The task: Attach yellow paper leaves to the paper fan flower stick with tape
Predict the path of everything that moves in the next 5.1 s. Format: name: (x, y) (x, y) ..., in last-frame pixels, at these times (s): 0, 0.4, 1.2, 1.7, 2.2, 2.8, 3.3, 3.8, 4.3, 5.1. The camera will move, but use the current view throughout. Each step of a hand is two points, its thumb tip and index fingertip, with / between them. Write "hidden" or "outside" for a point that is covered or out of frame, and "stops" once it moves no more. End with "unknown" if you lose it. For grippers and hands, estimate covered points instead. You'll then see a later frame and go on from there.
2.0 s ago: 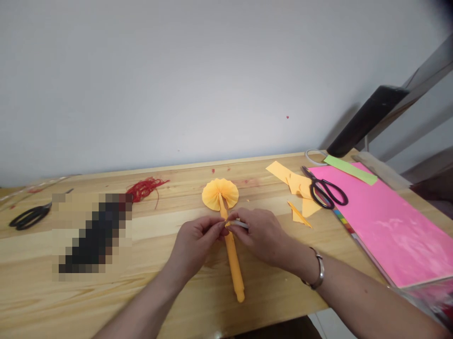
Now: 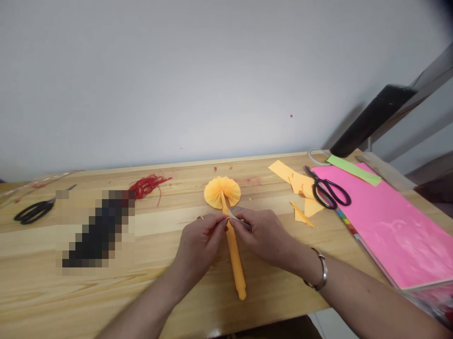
thin tape roll: (241, 218) (241, 220) (266, 193) (268, 188) (262, 192) stops
yellow paper leaf: hidden hidden (209, 204) (212, 228) (214, 230) (214, 227) (213, 227) (223, 215) (222, 220) (219, 217)
yellow paper leaf: (301, 215) (301, 215) (301, 215) (301, 215) (301, 215) (296, 215) (292, 215) (236, 219) (235, 218) (230, 215)
left hand: (226, 222)/(234, 219) (224, 222)/(232, 222) (210, 201)/(212, 205) (222, 212)/(225, 211) (225, 215)/(222, 216) (222, 210)/(221, 213) (223, 212)/(222, 214) (228, 214)/(225, 218) (234, 224)/(228, 221) (228, 225)/(223, 222)
right hand: (236, 221)/(236, 229) (236, 222)/(243, 233) (248, 205)/(254, 207) (263, 206)/(258, 204) (257, 207)/(253, 207) (301, 202)/(298, 205) (287, 200)/(289, 207) (240, 201)/(245, 211) (237, 202)/(244, 211) (246, 209)/(233, 198)

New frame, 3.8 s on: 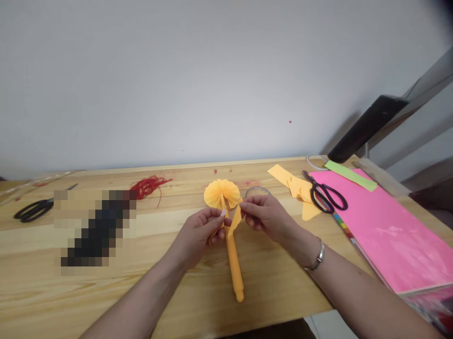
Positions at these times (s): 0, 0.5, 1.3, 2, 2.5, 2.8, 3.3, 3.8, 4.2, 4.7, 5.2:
yellow paper leaf: (222, 217) (222, 221) (218, 218) (215, 216) (217, 214) (217, 214) (215, 229) hidden hidden hidden hidden
yellow paper leaf: (235, 220) (234, 219) (230, 216) (229, 218) (229, 214) (225, 223) (225, 224) (225, 229) (224, 233) (223, 229) (218, 233)
left hand: (227, 215)/(224, 220) (234, 226)/(227, 223) (228, 227)/(223, 224) (223, 227)/(220, 222) (225, 222)/(223, 220) (223, 217)/(226, 216) (225, 216)/(228, 215) (232, 220)/(234, 220) (232, 220)/(236, 221) (232, 219)/(231, 224) (228, 218)/(226, 224)
right hand: (240, 203)/(244, 213) (237, 204)/(243, 213) (245, 211)/(233, 200) (239, 212)/(237, 208) (241, 206)/(243, 212) (240, 212)/(241, 217) (238, 217)/(238, 219) (237, 218)/(238, 222) (235, 220)/(233, 226) (242, 208)/(242, 214) (258, 205)/(262, 209)

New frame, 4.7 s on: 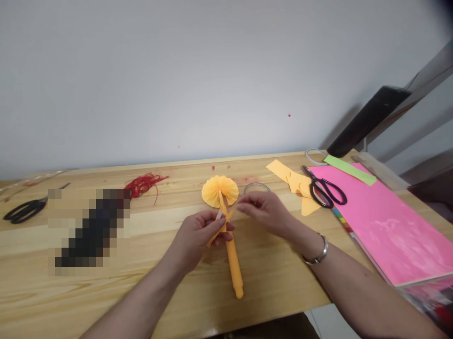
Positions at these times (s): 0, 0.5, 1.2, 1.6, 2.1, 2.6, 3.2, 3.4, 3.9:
thin tape roll: (257, 192) (256, 194) (251, 186) (245, 194) (241, 198) (245, 195) (249, 195) (247, 197) (244, 203)
yellow paper leaf: (221, 227) (215, 231) (213, 229) (214, 218) (222, 211) (225, 211) (216, 209) (218, 211) (223, 214)
left hand: (230, 216)/(229, 221) (226, 215)/(224, 221) (224, 214)/(223, 220) (219, 209)/(221, 208) (224, 213)/(227, 213) (224, 214)/(228, 216) (218, 209)/(220, 211) (222, 209)/(223, 216) (224, 216)/(227, 215)
right hand: (240, 204)/(241, 211) (257, 201)/(261, 205) (250, 195)/(251, 198) (243, 202)/(245, 210) (240, 209)/(241, 216) (240, 205)/(238, 210) (250, 195)/(249, 200) (241, 209)/(242, 213) (237, 214)/(239, 219)

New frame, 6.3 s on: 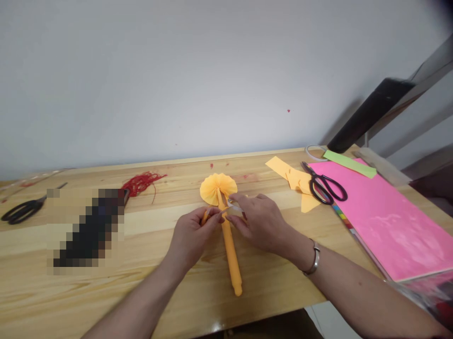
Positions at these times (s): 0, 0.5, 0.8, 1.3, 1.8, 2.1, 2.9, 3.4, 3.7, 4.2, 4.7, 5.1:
thin tape roll: (236, 205) (237, 205) (238, 205) (238, 206) (238, 208) (237, 209) (239, 207) (242, 208) (232, 209) (231, 203) (247, 197) (246, 198)
yellow paper leaf: (224, 212) (225, 211) (226, 213) (225, 215) (218, 222) (217, 223) (217, 225) (219, 227) (219, 229) (215, 214) (214, 214) (215, 219)
left hand: (220, 214)/(223, 220) (222, 216)/(224, 220) (226, 215)/(228, 216) (225, 215)/(228, 223) (219, 219)/(227, 217) (218, 221)/(226, 218) (216, 223)/(225, 219) (219, 222)/(226, 221) (220, 220)/(226, 220) (222, 214)/(228, 218) (220, 214)/(225, 219) (219, 216)/(226, 216)
right hand: (231, 215)/(231, 198) (232, 211)/(233, 207) (231, 211)/(237, 211) (231, 213)/(235, 215) (232, 215)/(239, 222) (232, 215)/(237, 223) (228, 216)/(238, 224) (231, 216)/(235, 225) (230, 214)/(234, 227) (228, 207)/(233, 219) (227, 210)/(236, 214) (230, 212)/(237, 216)

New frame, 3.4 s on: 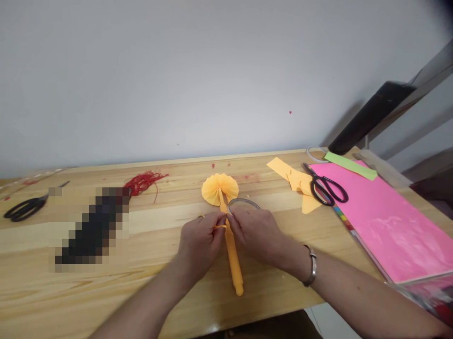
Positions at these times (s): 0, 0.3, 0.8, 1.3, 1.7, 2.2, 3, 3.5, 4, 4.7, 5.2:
thin tape roll: (243, 208) (234, 209) (232, 203) (248, 198) (248, 198) (249, 197) (254, 189) (249, 192) stops
yellow paper leaf: hidden hidden hidden hidden hidden hidden (201, 209) (195, 211) (189, 214) (189, 213) (195, 208)
yellow paper leaf: (220, 227) (221, 229) (217, 214) (216, 214) (217, 219) (216, 217) (216, 218) (221, 222) (222, 230) (223, 228) (225, 228)
left hand: (221, 222)/(228, 221) (222, 220)/(228, 220) (224, 214)/(229, 218) (222, 213)/(227, 219) (220, 216)/(227, 216) (222, 214)/(227, 214) (214, 204)/(213, 203) (220, 213)/(226, 209) (224, 216)/(230, 215) stops
right hand: (232, 216)/(236, 226) (231, 214)/(236, 228) (230, 207)/(235, 219) (229, 210)/(238, 214) (231, 212)/(238, 217) (233, 211)/(239, 215) (236, 206)/(243, 207) (234, 211)/(238, 212) stops

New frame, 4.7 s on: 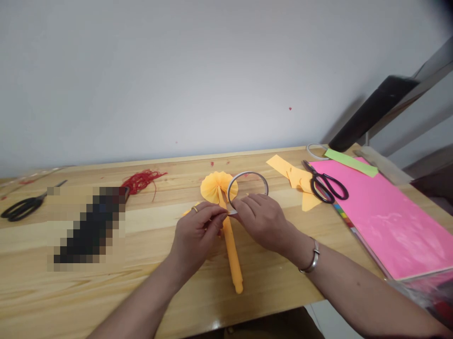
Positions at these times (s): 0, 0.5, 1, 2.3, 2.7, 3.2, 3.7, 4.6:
left hand: (223, 215)/(228, 215) (224, 215)/(229, 216) (223, 218)/(229, 219) (217, 212)/(220, 214) (219, 209)/(220, 214) (223, 208)/(223, 215) (222, 207)/(221, 214) (219, 205)/(220, 212)
right hand: (235, 210)/(237, 210) (236, 211)/(235, 211) (233, 213)/(234, 214) (231, 214)/(231, 205) (230, 217)/(231, 200) (230, 216)/(232, 202) (231, 217)/(231, 204) (229, 220)/(230, 207)

